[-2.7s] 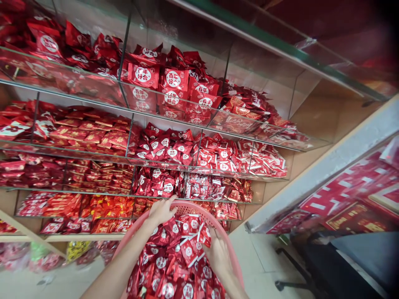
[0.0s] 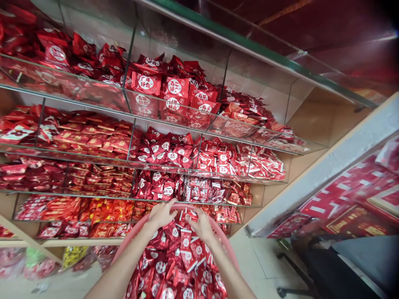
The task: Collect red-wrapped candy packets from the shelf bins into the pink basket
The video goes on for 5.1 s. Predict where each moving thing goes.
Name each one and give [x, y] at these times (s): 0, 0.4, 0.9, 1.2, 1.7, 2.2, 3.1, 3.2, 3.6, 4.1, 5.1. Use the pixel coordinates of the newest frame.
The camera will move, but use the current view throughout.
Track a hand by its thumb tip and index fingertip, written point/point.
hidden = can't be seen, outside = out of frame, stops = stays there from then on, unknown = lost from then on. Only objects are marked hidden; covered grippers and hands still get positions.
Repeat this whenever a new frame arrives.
pink plastic basket: [176, 262] [178, 264] [178, 262] [178, 262] [178, 264] [178, 259] [176, 244] stops
handful of red-and-white candy packets: [191, 216] [190, 218] [188, 217] [189, 217] [199, 220] [189, 219] hidden hidden hidden hidden hidden
right hand: [189, 217]/[190, 212] [188, 223]/[194, 216] [183, 223]/[192, 215] [184, 222]/[193, 213] [199, 220]/[204, 219] [189, 229]/[194, 215] [218, 157]/[225, 150] [219, 156]/[225, 149] [224, 171]/[219, 160] [221, 173]/[218, 163] [225, 172]/[229, 170]

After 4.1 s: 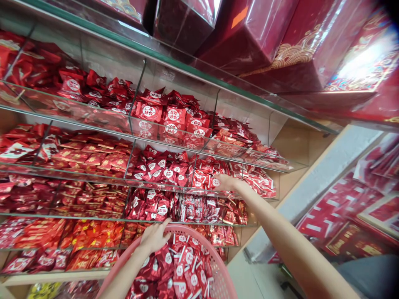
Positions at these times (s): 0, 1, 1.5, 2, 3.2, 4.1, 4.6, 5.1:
pink plastic basket: [168, 272] [169, 272] [168, 271] [169, 272] [169, 268] [169, 270] [169, 271] [170, 291]
handful of red-and-white candy packets: [214, 182] [216, 181] [215, 182] [215, 182] [208, 171] [208, 165] [205, 167] [207, 171]
right hand: [216, 191]/[213, 181] [220, 190]/[224, 188] unknown

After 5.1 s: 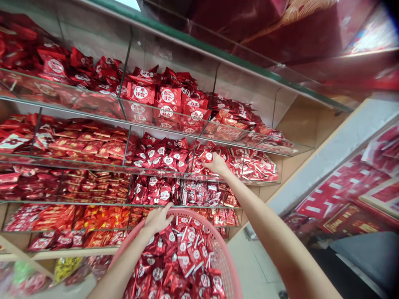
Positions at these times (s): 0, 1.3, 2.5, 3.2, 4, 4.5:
pink plastic basket: [175, 264] [174, 283] [175, 281] [173, 275] [173, 252] [172, 248]
handful of red-and-white candy packets: [207, 157] [203, 251] [197, 238] [200, 237] hidden hidden
right hand: [204, 164]/[210, 158] [203, 259]/[200, 238] [196, 242]/[199, 230] [198, 239]/[208, 224] [215, 161]/[223, 162] [217, 165]/[219, 164]

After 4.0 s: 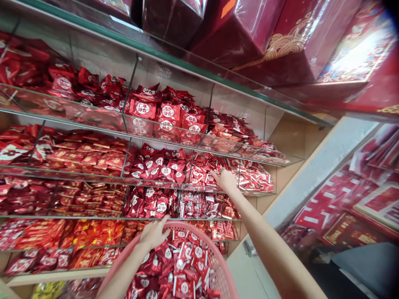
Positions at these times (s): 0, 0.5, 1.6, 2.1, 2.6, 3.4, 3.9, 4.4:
handful of red-and-white candy packets: [211, 176] [211, 176] [211, 176] [211, 176] [210, 173] [207, 170] [198, 169] [200, 172]
right hand: [213, 172]/[220, 172] [215, 176]/[217, 174] [214, 185]/[212, 173] [211, 168]/[215, 166] [204, 180]/[213, 171] [206, 173]/[207, 168] [194, 176]/[199, 165] [198, 178]/[202, 166]

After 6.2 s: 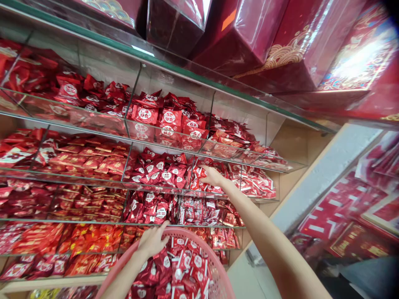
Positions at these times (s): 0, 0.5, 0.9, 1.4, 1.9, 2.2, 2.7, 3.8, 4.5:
pink plastic basket: [166, 274] [166, 276] outside outside stops
handful of red-and-white candy packets: [200, 174] [202, 175] [215, 178] [193, 269] [191, 272] [191, 270] [189, 268] [182, 265] [183, 264]
right hand: [201, 179]/[198, 165] [199, 183]/[200, 168] [211, 186]/[213, 170] [193, 283]/[192, 253] [193, 288]/[191, 260] [194, 278]/[193, 262] [195, 265]/[190, 253] [183, 274]/[181, 249] [189, 251]/[191, 234]

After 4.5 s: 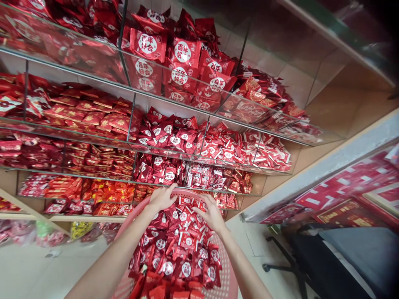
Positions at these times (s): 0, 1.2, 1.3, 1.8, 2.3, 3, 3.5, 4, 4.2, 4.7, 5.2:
pink plastic basket: [175, 253] [175, 230] [174, 228] stops
right hand: [195, 209]/[197, 196] [223, 154]/[231, 146] [222, 155]/[229, 146] [228, 153]/[232, 141] [212, 154]/[211, 142] [210, 155]/[212, 144] [215, 149]/[218, 139] unknown

